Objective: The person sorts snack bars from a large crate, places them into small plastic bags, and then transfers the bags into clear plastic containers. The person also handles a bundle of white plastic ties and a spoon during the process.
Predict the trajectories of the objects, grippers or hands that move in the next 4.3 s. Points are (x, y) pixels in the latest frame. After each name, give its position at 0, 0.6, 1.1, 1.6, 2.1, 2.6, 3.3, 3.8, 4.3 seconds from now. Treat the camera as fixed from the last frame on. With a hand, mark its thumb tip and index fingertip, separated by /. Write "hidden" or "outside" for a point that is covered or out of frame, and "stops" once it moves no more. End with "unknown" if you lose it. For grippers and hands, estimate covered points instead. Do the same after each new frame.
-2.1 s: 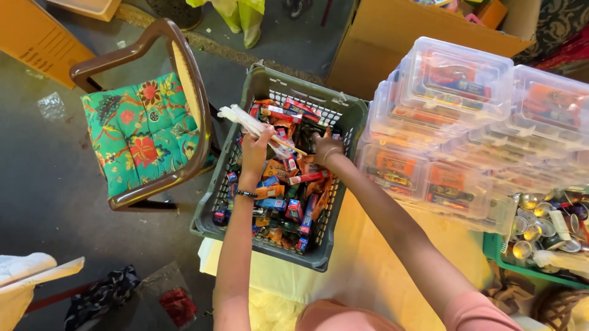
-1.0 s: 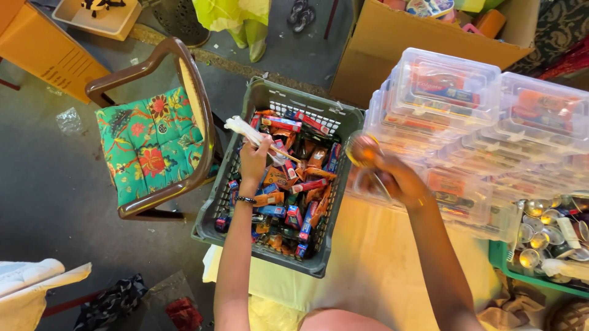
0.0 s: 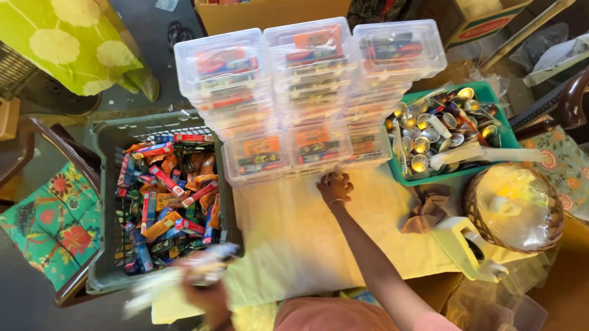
bundle of white plastic-wrapped sticks: (175, 279) (307, 243) (387, 251) (418, 227) (478, 137) (482, 129) (479, 135) (476, 131) (476, 131)
handful of shiny brown pods: (335, 185) (394, 206) (443, 172) hidden hidden hidden hidden hidden hidden
small brown pod: (331, 178) (401, 203) (451, 169) hidden hidden hidden hidden hidden hidden
left hand: (188, 267)/(190, 257) (307, 238)/(311, 238) (377, 246)/(381, 248) (411, 235)/(413, 236) (426, 239)/(416, 226) (402, 235)/(397, 229) (405, 240)/(400, 230) (386, 250)/(383, 240) (326, 244)/(327, 234)
right hand: (324, 180)/(331, 173) (407, 197)/(395, 195) (445, 175)/(432, 174) (422, 260)/(405, 234) (475, 160)/(479, 150) (486, 141)/(487, 128) (478, 153)/(477, 139) (430, 187)/(427, 172) (413, 203)/(418, 178)

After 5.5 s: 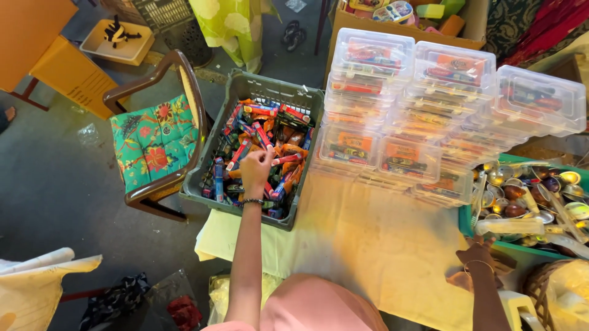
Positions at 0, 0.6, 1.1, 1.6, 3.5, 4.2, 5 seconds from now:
blue and red bar packet: (287, 159) (287, 159) (282, 160) (283, 136) (346, 218) stops
black bar packet: hidden hidden hidden (280, 160) (352, 212) stops
orange bar packet: hidden hidden hidden (301, 141) (345, 192) stops
small clear plastic bag: hidden hidden hidden hidden outside (465, 263) (413, 245)
left hand: (275, 151)/(270, 157) (285, 177)/(289, 156) (274, 170)/(279, 166) (302, 162)/(306, 157) unknown
right hand: (457, 250)/(465, 234) (450, 251)/(475, 238) (445, 246)/(472, 231) (393, 288)/(407, 268) outside (482, 251)/(483, 243) (427, 243)/(428, 250)

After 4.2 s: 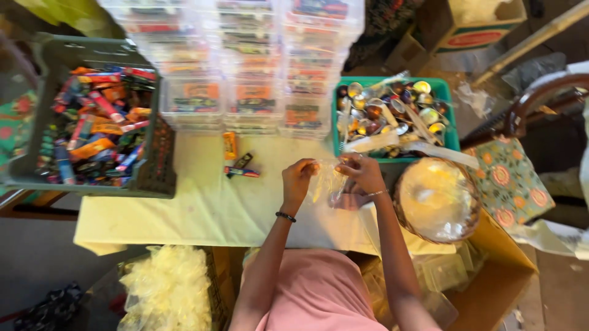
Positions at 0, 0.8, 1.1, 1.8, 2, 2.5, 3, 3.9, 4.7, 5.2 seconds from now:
blue and red bar packet: (242, 172) (242, 172) (242, 172) (242, 172) (242, 172) (242, 172) (242, 172) (250, 172) (295, 197) (298, 200)
small clear plastic bag: (327, 182) (277, 176) (271, 179) (275, 181) (275, 181) (272, 185) (265, 181) (219, 177) (208, 188) (207, 187)
left hand: (317, 168)/(317, 160) (258, 167)/(258, 156) (251, 165)/(248, 153) (258, 178)/(256, 173) (257, 177)/(256, 173) (257, 170)/(257, 167) (246, 172)/(244, 169) (219, 194)/(209, 176) (223, 208)/(203, 187) (223, 209)/(203, 188)
right hand: (339, 167)/(340, 160) (294, 172)/(297, 179) (291, 170)/(293, 177) (298, 171)/(297, 173) (298, 173)/(298, 174) (291, 174)/(290, 173) (284, 168)/(284, 170) (247, 173)/(245, 161) (298, 205)/(301, 200) (301, 207)/(302, 204)

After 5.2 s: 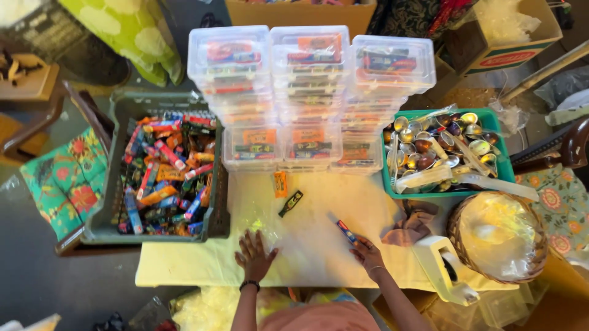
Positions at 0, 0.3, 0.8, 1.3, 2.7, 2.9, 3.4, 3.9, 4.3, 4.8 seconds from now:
blue and red bar packet: (347, 232) (347, 231) (346, 233) (347, 232) (312, 217) (316, 212) (318, 229) (296, 228) (286, 229) (253, 243)
small clear plastic bag: (260, 228) (258, 226) (258, 228) (287, 213) (311, 209) (315, 208) (304, 213) (296, 213) (298, 210) (273, 223)
left hand: (278, 249)/(257, 230) (274, 248)/(259, 231) (274, 248)/(259, 232) (301, 239)/(296, 223) (338, 233)/(331, 216) (334, 230)/(328, 216) (305, 218)/(304, 207) (302, 219)/(302, 210) (304, 220)/(303, 215) (267, 234)/(261, 228)
right hand: (356, 242)/(356, 238) (356, 242)/(356, 238) (355, 244)/(355, 241) (358, 242)/(355, 238) (332, 230)/(329, 231) (334, 226)/(331, 223) (333, 232)/(328, 229) (313, 244)/(312, 231) (313, 244)/(313, 236) (299, 230)/(295, 226)

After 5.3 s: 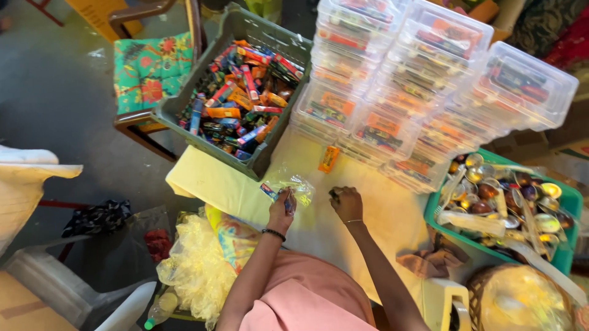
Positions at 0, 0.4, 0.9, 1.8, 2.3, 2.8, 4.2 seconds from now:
blue and red bar packet: (273, 195) (284, 197) (306, 195) (251, 208) (292, 194) (302, 199) (324, 206)
black bar packet: (335, 194) (325, 215) (318, 193) (256, 201) (299, 186) (309, 192) (332, 209)
orange bar packet: (329, 159) (329, 159) (329, 159) (322, 162) (337, 208) (337, 208) (342, 212)
small clear plastic bag: (295, 190) (306, 188) (326, 187) (270, 198) (312, 183) (323, 186) (334, 210)
left hand: (287, 190)/(286, 188) (300, 191)/(300, 191) (322, 195)/(324, 194) (268, 201)/(265, 201) (310, 193)/(309, 191) (322, 199)/(320, 197) (322, 217)/(321, 205)
right hand: (332, 198)/(333, 189) (340, 216)/(339, 213) (332, 218)/(333, 213) (320, 169)/(322, 164) (339, 218)/(340, 210) (346, 214)/(348, 213) (349, 250)/(345, 235)

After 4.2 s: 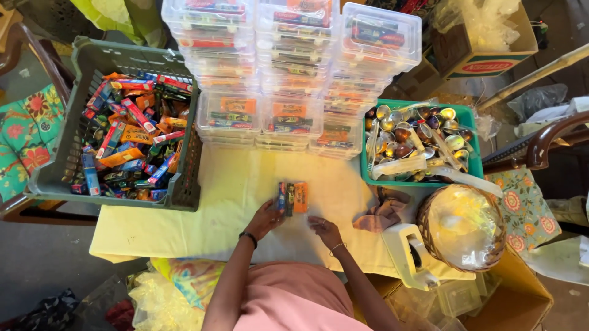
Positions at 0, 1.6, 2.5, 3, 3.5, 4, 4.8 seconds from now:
clear plastic container: hidden outside (326, 197) (319, 195) (323, 201) (324, 219) (237, 196)
left hand: (281, 210)/(277, 199) (185, 164)/(187, 157) (189, 165)/(181, 167) (185, 165)/(176, 163) (315, 235)/(309, 201) (332, 205)/(323, 195) (228, 223)/(230, 228)
right hand: (318, 229)/(310, 217) outside (331, 225)/(338, 213) (332, 199)/(339, 186) (340, 200)/(341, 191) (339, 224)/(342, 220) (300, 181)/(316, 173)

